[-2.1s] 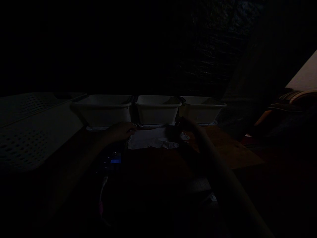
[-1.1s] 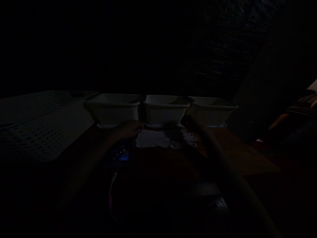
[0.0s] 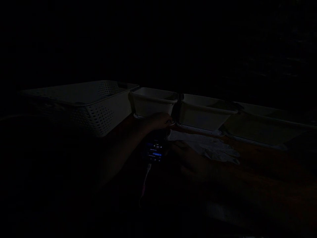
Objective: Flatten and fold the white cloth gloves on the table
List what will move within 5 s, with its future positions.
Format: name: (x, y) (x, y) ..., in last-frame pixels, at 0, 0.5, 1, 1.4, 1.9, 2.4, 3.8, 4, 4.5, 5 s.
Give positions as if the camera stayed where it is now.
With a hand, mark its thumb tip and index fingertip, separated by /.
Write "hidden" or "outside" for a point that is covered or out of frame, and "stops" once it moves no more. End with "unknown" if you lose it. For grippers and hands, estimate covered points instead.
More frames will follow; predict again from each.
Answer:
left hand: (171, 124)/(172, 124) (170, 123)/(171, 124) (170, 124)/(170, 125) (167, 122)/(169, 123) (164, 120)/(166, 121) (164, 120)/(167, 121) (164, 120)/(166, 121) (165, 121)/(166, 122) (165, 124)/(166, 123) (165, 125)/(165, 124)
right hand: (174, 166)/(166, 156) (176, 161)/(168, 154) (177, 157)/(171, 151) (182, 141)/(177, 133) (169, 132)/(166, 128) (167, 137)/(163, 129) (171, 136)/(167, 136) (172, 135)/(169, 134) (171, 134)/(169, 135) (171, 135)/(170, 137)

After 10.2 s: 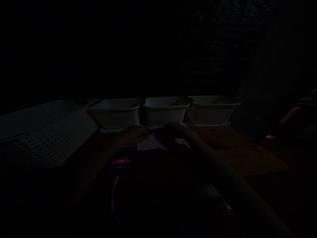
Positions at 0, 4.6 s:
white cloth gloves: (158, 141) (166, 140)

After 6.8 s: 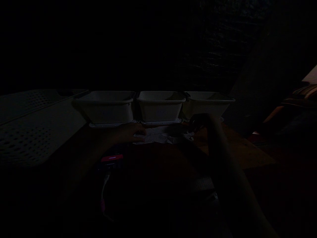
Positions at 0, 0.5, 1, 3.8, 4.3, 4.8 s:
right hand: (191, 131)/(191, 130) (190, 133)/(192, 132) (183, 128)/(185, 131) (185, 131)/(187, 131) (188, 129)/(189, 130) (186, 131)/(185, 128)

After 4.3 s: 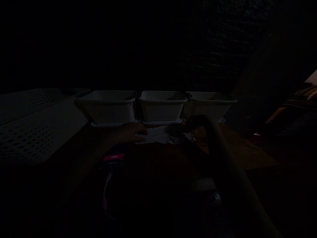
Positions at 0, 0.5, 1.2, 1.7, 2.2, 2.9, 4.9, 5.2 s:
left hand: (145, 139)/(146, 135) (145, 139)/(146, 135) (144, 139)/(147, 136) (145, 139)/(147, 135) (144, 139)/(147, 135) (144, 139)/(147, 135) (147, 143)/(148, 144) (145, 142)/(147, 144)
right hand: (189, 130)/(190, 131) (187, 131)/(186, 128) (175, 134)/(174, 132) (175, 133)/(171, 135) unknown

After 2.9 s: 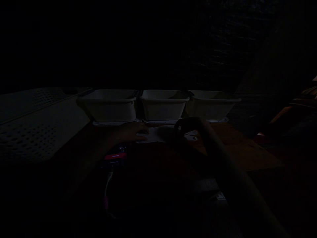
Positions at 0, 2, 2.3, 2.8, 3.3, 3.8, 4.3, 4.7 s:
left hand: (146, 138)/(148, 134) (148, 142)/(150, 143) (147, 142)/(149, 144) (149, 137)/(153, 135) stops
right hand: (181, 136)/(177, 134) (182, 140)/(179, 135) (180, 141)/(179, 136) (166, 133)/(161, 129) (167, 134)/(159, 130) (168, 136)/(160, 131) (172, 137)/(163, 130) (171, 135)/(165, 132)

